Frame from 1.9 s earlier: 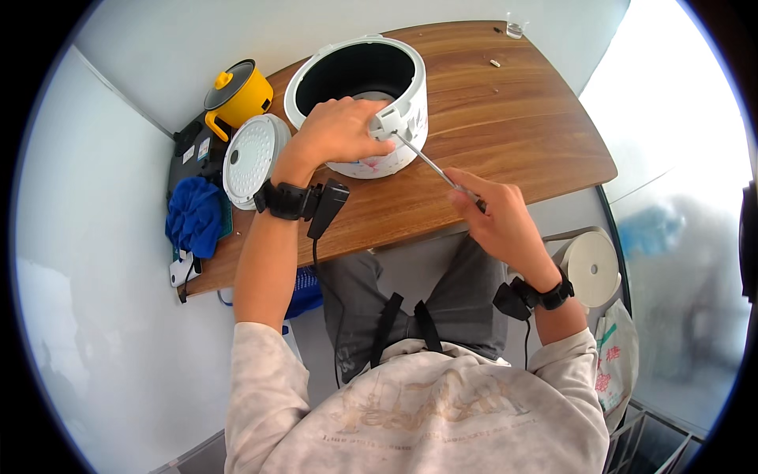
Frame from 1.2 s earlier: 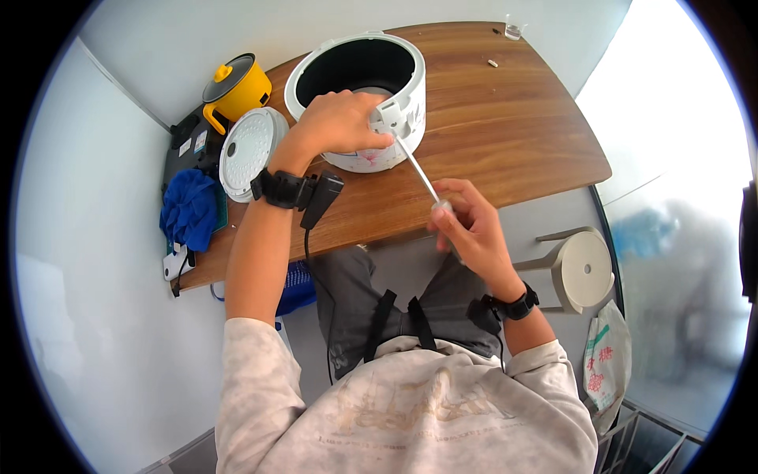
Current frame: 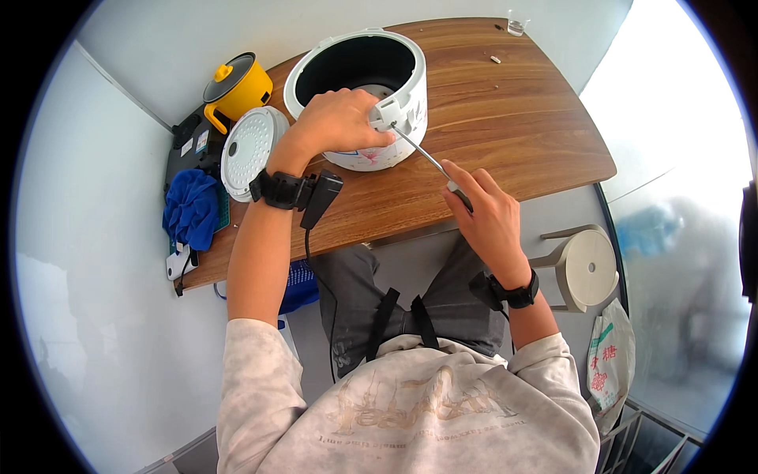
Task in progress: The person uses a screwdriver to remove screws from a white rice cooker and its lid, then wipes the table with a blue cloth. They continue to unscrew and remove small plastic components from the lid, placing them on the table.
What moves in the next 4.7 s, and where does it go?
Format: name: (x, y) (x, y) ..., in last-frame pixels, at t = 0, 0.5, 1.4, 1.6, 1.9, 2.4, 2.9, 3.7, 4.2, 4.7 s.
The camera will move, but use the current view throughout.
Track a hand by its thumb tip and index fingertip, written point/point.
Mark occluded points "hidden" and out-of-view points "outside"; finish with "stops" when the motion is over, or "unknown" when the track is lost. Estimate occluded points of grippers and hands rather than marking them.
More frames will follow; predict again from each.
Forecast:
grey-handled screwdriver: (451, 184) (452, 184) (412, 205) (410, 200) (416, 202) (449, 189) (441, 191) (451, 181) (458, 150) (455, 134)
right hand: (448, 190)/(447, 163) (447, 190)/(448, 163) (407, 203)/(387, 200) (426, 184)/(387, 183) (420, 194)/(397, 190) (440, 197)/(445, 179) (442, 205)/(438, 175) (455, 190)/(449, 165) (481, 173)/(467, 148) (482, 148)/(468, 132)

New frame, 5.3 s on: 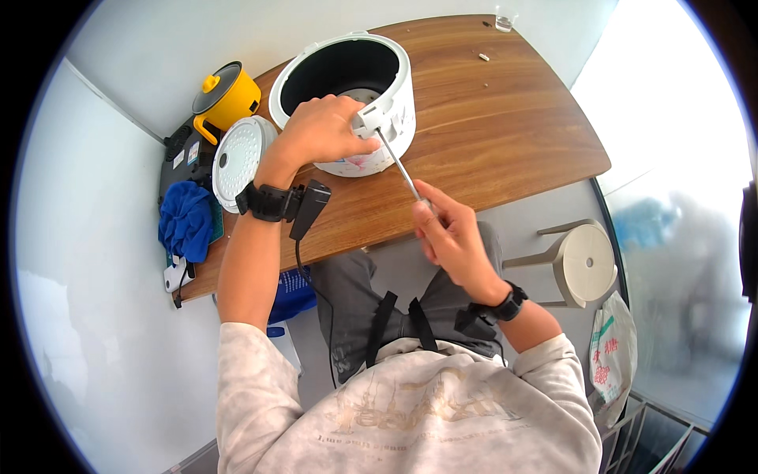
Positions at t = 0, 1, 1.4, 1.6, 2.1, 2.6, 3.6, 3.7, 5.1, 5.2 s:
grey-handled screwdriver: (419, 200) (452, 186) (444, 184) (440, 183) (448, 167) (418, 203) (458, 196) (462, 195) (439, 185) (441, 185)
right hand: (414, 207)/(410, 186) (448, 195)/(453, 174) (445, 194)/(444, 174) (443, 194)/(441, 173) (466, 186)/(446, 157) (414, 213)/(414, 172) (444, 212)/(454, 181) (451, 210)/(454, 188) (451, 201)/(440, 175) (451, 200)/(441, 173)

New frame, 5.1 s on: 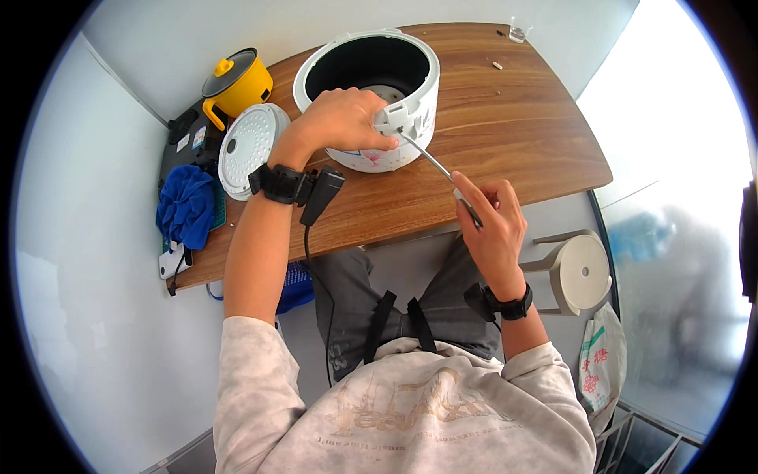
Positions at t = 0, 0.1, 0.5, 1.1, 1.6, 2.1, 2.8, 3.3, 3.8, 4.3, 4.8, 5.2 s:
grey-handled screwdriver: (455, 185) (456, 184) (463, 179) (442, 200) (408, 206) (406, 202) (426, 205) (505, 160) (501, 147) stops
left hand: (389, 147)/(373, 124) (389, 148)/(373, 124) (387, 148)/(374, 126) (386, 147)/(375, 124) (388, 142)/(372, 123) (390, 144)/(372, 126) (392, 142)/(379, 121) (398, 136)/(398, 100) (275, 170)/(264, 137) (261, 188)/(240, 163) (272, 187)/(265, 151) (260, 185)/(247, 153)
right hand: (464, 201)/(458, 175) (464, 200)/(458, 173) (472, 196)/(463, 168) (436, 216)/(437, 182) (392, 213)/(396, 215) (400, 198)/(402, 204) (431, 206)/(420, 204) (503, 175)/(508, 151) (504, 158)/(509, 143) (504, 160)/(509, 145) stops

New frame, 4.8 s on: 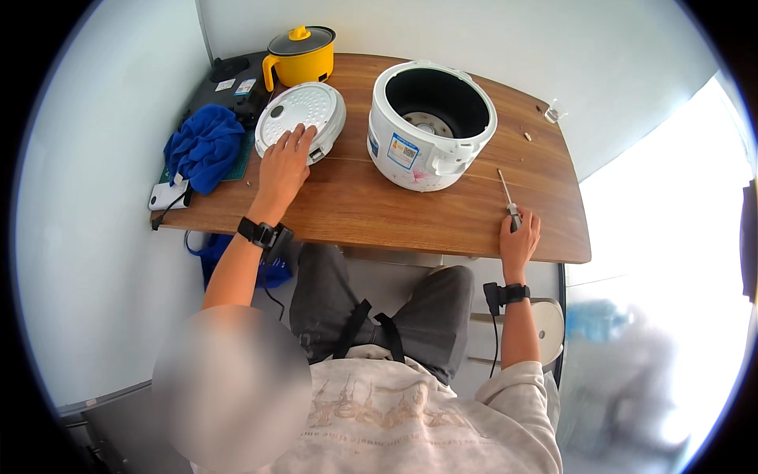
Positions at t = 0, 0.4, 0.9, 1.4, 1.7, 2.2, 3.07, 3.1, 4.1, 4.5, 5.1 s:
white rice cooker body: (430, 127) (430, 127) (430, 127) (430, 127) (430, 127) (430, 127) (430, 127) (430, 127) (451, 109) (461, 87) (463, 76)
white rice cooker lid: (301, 122) (297, 119) (302, 100) (330, 43) (419, 56) (444, 81) (445, 87) (446, 88) (466, 71) (477, 54) (473, 43)
left hand: (300, 164)/(311, 129) (292, 157)/(295, 122) (285, 141)/(275, 102) (260, 52)/(271, 46) (352, 34)/(358, 42) (387, 54)/(387, 66) (385, 77)/(375, 87) (386, 77)/(377, 87) (426, 134)/(402, 85) (445, 107)/(418, 70) (445, 88)/(432, 73)

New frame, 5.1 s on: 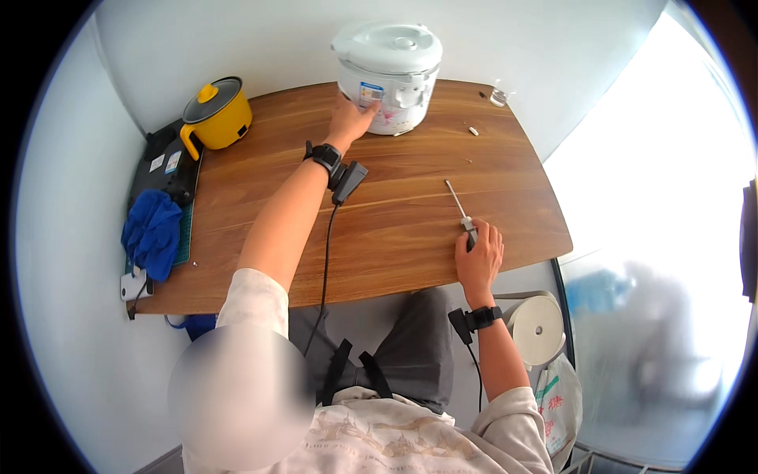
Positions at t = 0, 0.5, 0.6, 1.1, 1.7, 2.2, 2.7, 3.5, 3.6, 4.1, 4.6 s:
left hand: (373, 104)/(358, 91) (331, 214)/(319, 192) (326, 228)/(313, 203) (328, 223)/(316, 200) (332, 226)/(318, 204) (326, 229)/(314, 206) (324, 229)/(312, 207) (326, 230)/(312, 208) (326, 231)/(313, 207) (337, 256)/(319, 223) (276, 281)/(283, 269)

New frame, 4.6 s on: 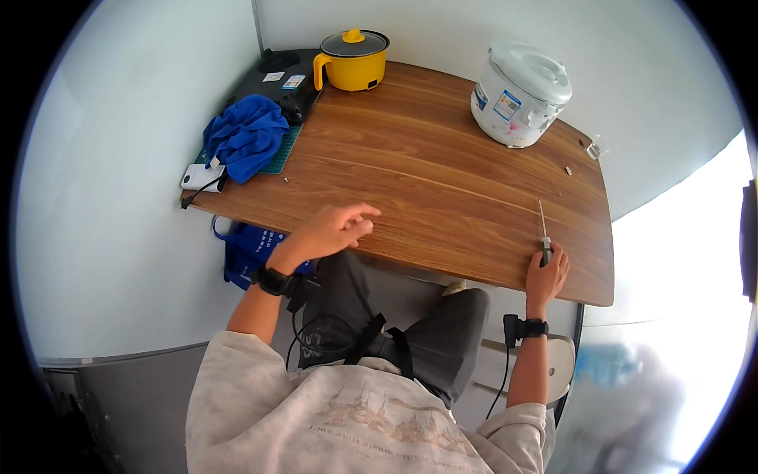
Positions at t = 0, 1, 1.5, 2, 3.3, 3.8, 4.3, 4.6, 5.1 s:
blue cloth: (245, 135) (238, 110) (280, 54) (425, 155) (326, 192) (391, 203) (282, 288) (343, 212) (436, 216)
left hand: (370, 225)/(377, 217) (221, 116)/(226, 93) (241, 19)/outside (436, 171)/(426, 140) (310, 197)/(314, 173) (382, 211)/(384, 188) (276, 276)/(273, 267) (332, 203)/(325, 189) (434, 216)/(430, 193)

